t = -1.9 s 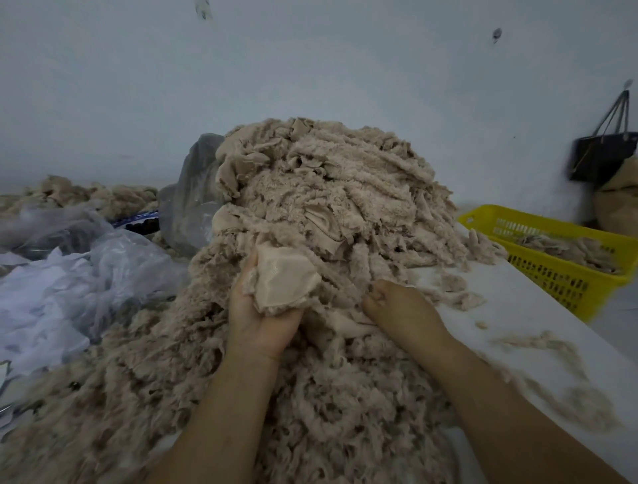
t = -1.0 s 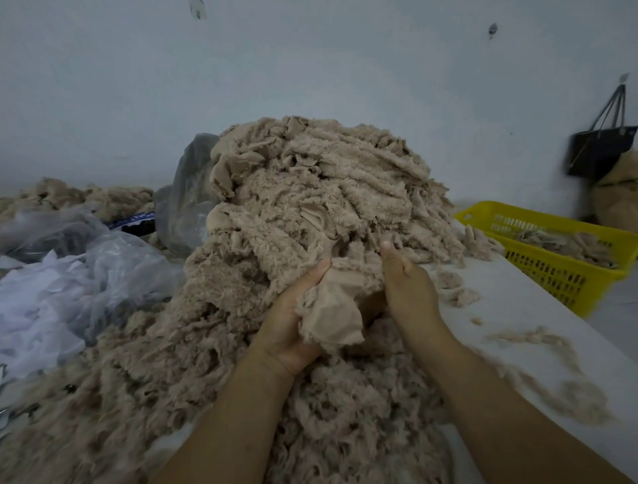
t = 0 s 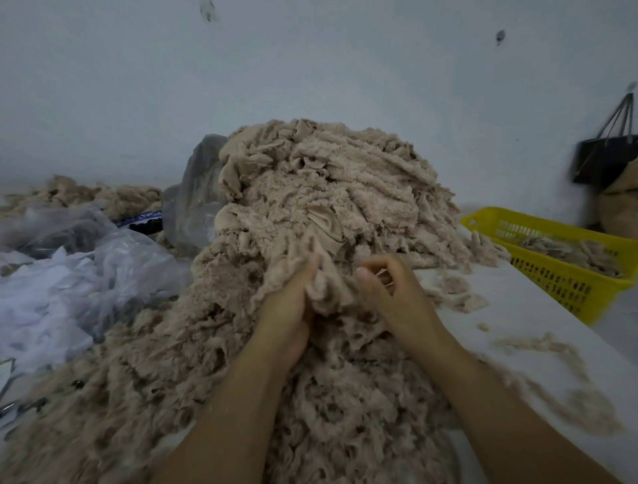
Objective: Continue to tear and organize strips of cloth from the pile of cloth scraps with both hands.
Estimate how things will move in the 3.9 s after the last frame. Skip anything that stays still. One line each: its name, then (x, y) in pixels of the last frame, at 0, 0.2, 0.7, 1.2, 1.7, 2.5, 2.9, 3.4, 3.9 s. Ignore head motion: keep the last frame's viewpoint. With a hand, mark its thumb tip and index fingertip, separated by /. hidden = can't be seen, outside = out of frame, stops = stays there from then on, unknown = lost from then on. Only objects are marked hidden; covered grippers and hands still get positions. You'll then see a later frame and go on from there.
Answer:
beige fleece cloth scrap: (321, 277) (343, 281) (580, 290) hidden hidden hidden hidden hidden hidden
beige fleece cloth strip: hidden hidden (322, 284) (346, 290) (354, 284) (358, 281) (555, 271) hidden hidden
long beige fleece cloth strip: hidden hidden hidden hidden hidden hidden (300, 267) (321, 288) (345, 265)
left hand: (320, 256)/(333, 254) (329, 253)/(360, 270) (358, 283)/(359, 273) (313, 256)/(322, 266) (259, 254)/(288, 245) (361, 270)/(358, 273) (282, 264)/(274, 267) (317, 261)/(339, 269) (234, 259)/(256, 254)
right hand: (356, 269)/(353, 273) (350, 285)/(355, 281) (430, 242)/(400, 258) (380, 263)/(381, 284) (443, 244)/(419, 256) (337, 295)/(330, 290) (434, 253)/(419, 260) (326, 298)/(333, 312) (407, 262)/(418, 280)

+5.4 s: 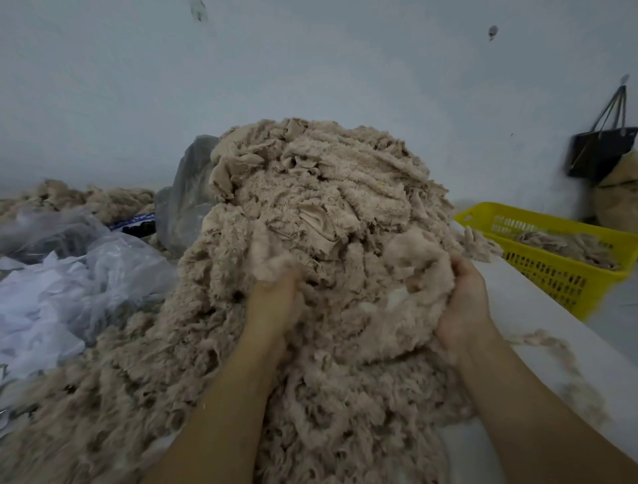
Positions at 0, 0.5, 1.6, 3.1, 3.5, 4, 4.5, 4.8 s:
long beige fleece cloth strip: (399, 299) (363, 290) (330, 297) (300, 300) (315, 307) (346, 289) (359, 277) (583, 277)
left hand: (296, 266)/(300, 270) (324, 250)/(332, 280) (281, 260)/(294, 254) (263, 263)/(267, 243) (265, 259)/(263, 236) (333, 268)/(348, 271) (329, 268)/(331, 251) (303, 273)/(298, 272)
right hand: (436, 254)/(417, 238) (391, 247)/(364, 236) (364, 260)/(373, 295) (390, 252)/(377, 283) (339, 284)/(346, 300) (366, 254)/(355, 251) (374, 272)/(366, 284) (427, 251)/(408, 259)

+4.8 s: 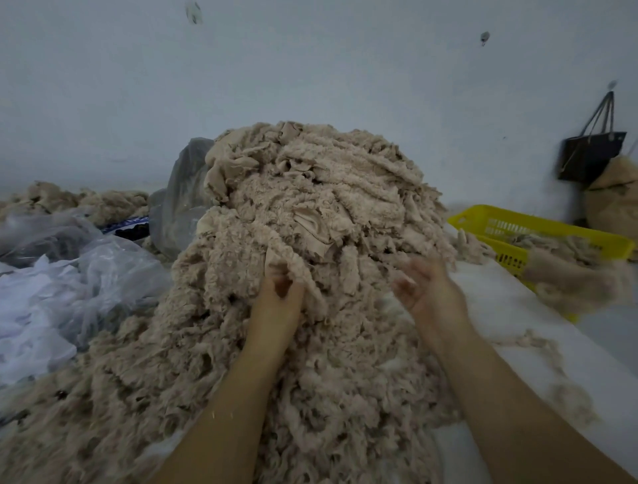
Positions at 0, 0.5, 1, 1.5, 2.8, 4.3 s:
beige fleece cloth scrap: hidden (349, 300) (358, 277) (354, 281) (341, 292) hidden
left hand: (299, 276)/(293, 275) (378, 337)/(362, 353) (325, 285)/(305, 297) (330, 273)/(344, 278) (332, 274)/(338, 271) (370, 298)/(363, 333)
right hand: (421, 254)/(403, 262) (343, 287)/(332, 298) (386, 261)/(375, 263) (360, 279)/(344, 272) (349, 269)/(336, 281) (357, 270)/(354, 285)

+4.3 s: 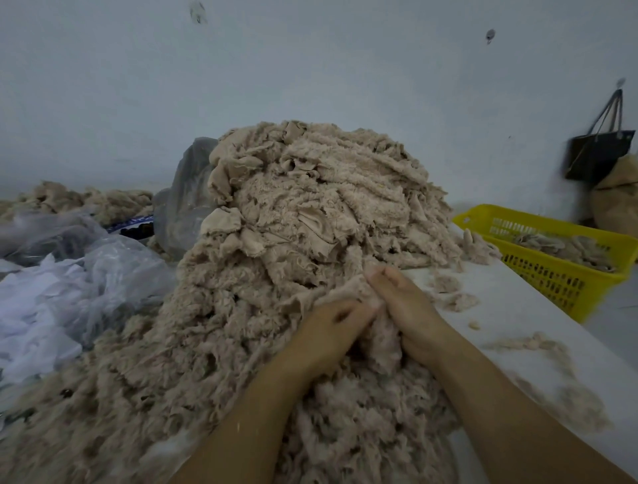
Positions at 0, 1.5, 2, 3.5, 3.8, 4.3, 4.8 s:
looped beige fleece cloth strip: (367, 309) (326, 297) (316, 298) (327, 303) (277, 293) (356, 297) (324, 277)
left hand: (375, 299)/(368, 334) (263, 266)/(274, 255) (298, 269)/(320, 267) (306, 261)/(320, 260) (252, 261)/(269, 251) (361, 283)/(352, 276) (286, 253)/(301, 247)
right hand: (362, 270)/(358, 286) (401, 243)/(373, 271) (361, 260)/(342, 252) (433, 249)/(409, 253) (331, 303)/(329, 292) (365, 265)/(351, 262) (351, 288)/(353, 307)

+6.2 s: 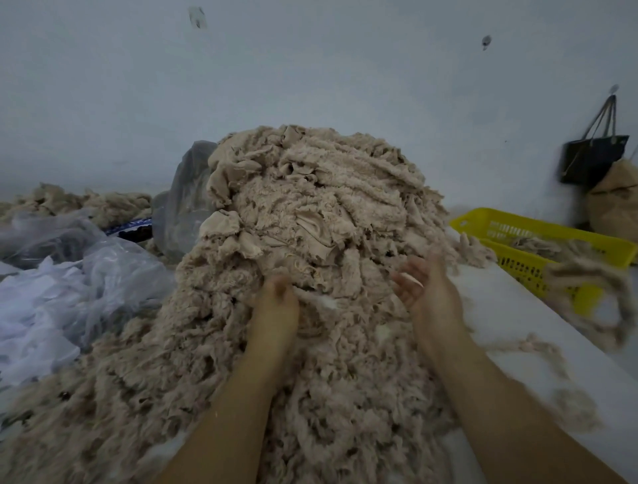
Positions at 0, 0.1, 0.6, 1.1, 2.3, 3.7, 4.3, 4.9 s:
looped beige fleece cloth strip: (588, 297) (598, 340) hidden hidden hidden hidden hidden hidden
beige fleece cloth strip: hidden hidden (329, 288) (346, 306) (330, 276) (337, 274) (332, 298) hidden
left hand: (288, 286)/(290, 274) (296, 295)/(294, 273) (345, 291)/(351, 300) (374, 321)/(376, 331) (333, 271)/(355, 286) (313, 270)/(327, 269) (325, 258)/(351, 292) (319, 304)/(313, 305)
right hand: (429, 251)/(400, 262) (402, 254)/(382, 267) (350, 272)/(330, 295) (341, 284)/(338, 299) (330, 283)/(336, 309) (378, 266)/(369, 280) (322, 309)/(311, 308) (358, 281)/(351, 295)

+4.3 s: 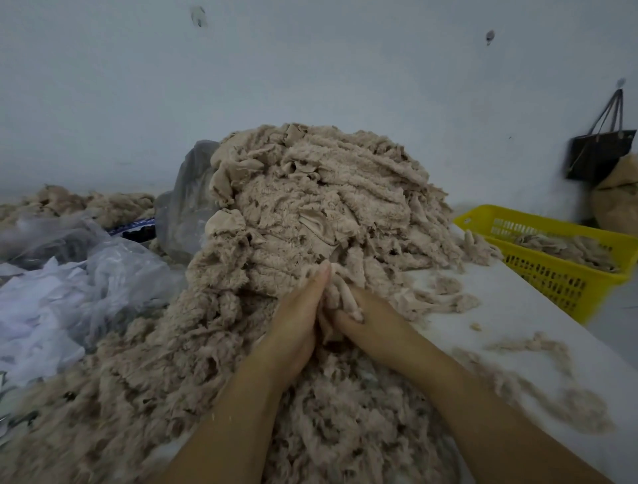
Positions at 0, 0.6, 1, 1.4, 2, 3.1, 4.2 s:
wide beige fleece cloth piece: hidden (286, 273) (290, 283) (321, 283) (331, 285) (306, 284) (341, 278)
left hand: (329, 257)/(355, 292) (323, 303)/(317, 305) (268, 278)/(274, 282) (328, 294)/(327, 306) (301, 277)/(308, 285) (278, 259)/(311, 257) (332, 267)/(361, 288)
right hand: (326, 309)/(315, 308) (362, 281)/(355, 295) (339, 301)/(332, 307) (349, 275)/(328, 292) (371, 266)/(371, 290) (340, 287)/(334, 274) (365, 269)/(361, 271)

